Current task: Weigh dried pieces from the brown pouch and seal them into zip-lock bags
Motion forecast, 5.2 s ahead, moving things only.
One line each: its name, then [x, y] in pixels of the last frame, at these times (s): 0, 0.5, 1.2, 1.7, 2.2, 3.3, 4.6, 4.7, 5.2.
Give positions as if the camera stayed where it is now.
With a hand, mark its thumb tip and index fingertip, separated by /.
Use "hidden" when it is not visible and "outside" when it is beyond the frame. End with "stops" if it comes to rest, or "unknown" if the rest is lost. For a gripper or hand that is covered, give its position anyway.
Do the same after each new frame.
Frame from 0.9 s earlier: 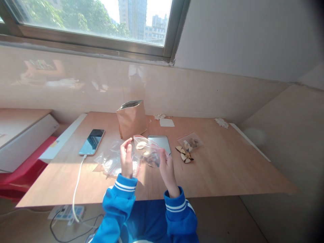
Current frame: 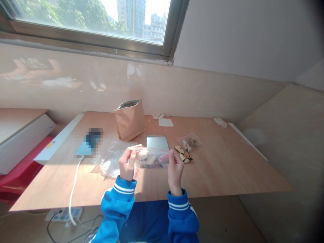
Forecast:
clear zip-lock bag of dried slices: [151, 159] [148, 161] [153, 159] [154, 158] [150, 159] [152, 161] [153, 166] [153, 166] [153, 163]
left hand: [135, 150]/[140, 148] [132, 148]/[132, 147] [135, 150]/[134, 151] [140, 151]/[138, 150] [136, 150]/[133, 150] [142, 155]/[139, 154] [144, 158]/[144, 157] [144, 157]/[144, 157] [147, 155]/[146, 155]
right hand: [170, 151]/[163, 158] [164, 153]/[161, 154] [173, 152]/[166, 153] [174, 151]/[168, 151] [164, 154]/[163, 154] [165, 154]/[161, 155] [163, 158]/[162, 159] [163, 158]/[161, 158] [159, 155]/[159, 156]

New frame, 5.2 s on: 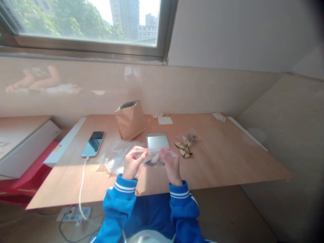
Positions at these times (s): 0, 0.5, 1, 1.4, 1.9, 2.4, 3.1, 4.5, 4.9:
clear zip-lock bag of dried slices: [154, 158] [157, 154] [157, 152] [154, 152] [146, 149] [193, 142] [195, 137] stops
bunch of pale dried slices: [184, 150] [184, 150] [184, 150] [184, 150] [184, 150] [184, 150] [184, 150] [165, 138] [156, 137]
left hand: [148, 151]/[147, 151] [152, 150]/[151, 150] [153, 150]/[154, 149] [150, 148]/[150, 148] [135, 141]/[140, 146] [140, 143]/[150, 148] [128, 147]/[128, 146] unknown
right hand: [159, 151]/[159, 152] [158, 149]/[157, 150] [156, 149]/[156, 149] [154, 147]/[153, 149] [177, 144]/[164, 146] [207, 132]/[199, 137] [187, 139]/[189, 133] [165, 141]/[161, 137] [158, 144]/[156, 136]

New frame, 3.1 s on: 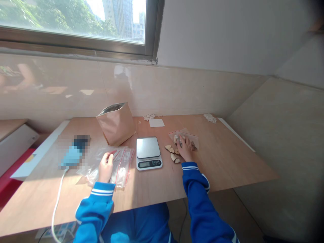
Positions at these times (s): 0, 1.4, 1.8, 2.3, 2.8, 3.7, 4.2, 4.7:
brown paper pouch: [116, 124] hidden [119, 126] [121, 127] [120, 127] [124, 139] [126, 147] [124, 146]
bunch of pale dried slices: [173, 154] [154, 144] [145, 143] [147, 147] stops
right hand: [178, 142]/[180, 136] [154, 146]/[150, 142] [147, 149]/[145, 141] [150, 153]/[148, 148] [150, 154]/[150, 150] [131, 150]/[125, 150] unknown

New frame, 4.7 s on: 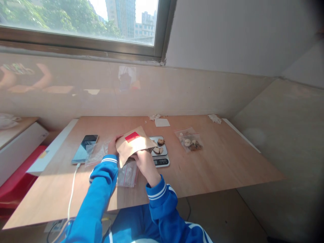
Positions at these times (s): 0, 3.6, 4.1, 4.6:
brown paper pouch: [133, 144] hidden hidden [130, 129]
right hand: [133, 152]/[130, 151] [178, 151]/[177, 149] [166, 148]/[162, 145] [174, 154]/[172, 147]

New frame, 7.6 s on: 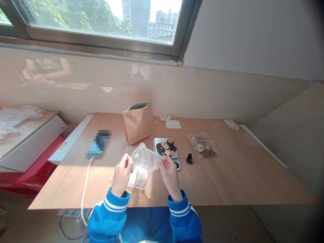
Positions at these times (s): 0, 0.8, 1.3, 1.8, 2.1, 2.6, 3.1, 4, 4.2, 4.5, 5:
clear zip-lock bag with red seal: [144, 160] [146, 154] [138, 153] [141, 152] [143, 152] [142, 156] [143, 158] [144, 163] [143, 164] [143, 162] [141, 159]
bunch of pale dried slices: [167, 148] [167, 148] [166, 149] [174, 146] [151, 148] [144, 159] [145, 162] [146, 168] [145, 166] [145, 163] [144, 162]
large dark dried slice: [160, 148] [160, 148] [160, 148] [160, 148] [160, 148] [161, 147] [162, 146] [146, 155] [143, 152] stops
left hand: [134, 159]/[132, 168] [137, 160]/[136, 162] [135, 151]/[135, 159] [137, 151]/[140, 156] [139, 151]/[142, 154] [135, 154]/[139, 159] unknown
right hand: [157, 158]/[159, 164] [162, 153]/[162, 158] [166, 155]/[168, 149] [173, 148]/[172, 146] [150, 147]/[149, 148] [160, 145]/[154, 146] [163, 148]/[161, 143] [144, 158]/[141, 153] [142, 157]/[138, 150] [146, 153]/[139, 150] [148, 152]/[143, 150]

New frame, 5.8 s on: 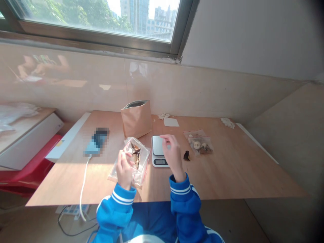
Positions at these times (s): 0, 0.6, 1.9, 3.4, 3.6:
clear zip-lock bag with red seal: [135, 155] [137, 154] [149, 155] [157, 163] [158, 164]
bunch of pale dried slices: [137, 159] [139, 159] [155, 160] [161, 165] [162, 165]
round brown dried slice: [165, 139] [162, 140] hidden [146, 165] [146, 166]
left hand: [121, 151]/[128, 155] [128, 151]/[133, 152] [134, 152]/[133, 147] [141, 153]/[141, 154] [141, 154]/[141, 153]
right hand: [164, 140]/[160, 138] [161, 143]/[160, 138] [163, 152]/[158, 153] [177, 156]/[169, 157] [176, 156]/[173, 157]

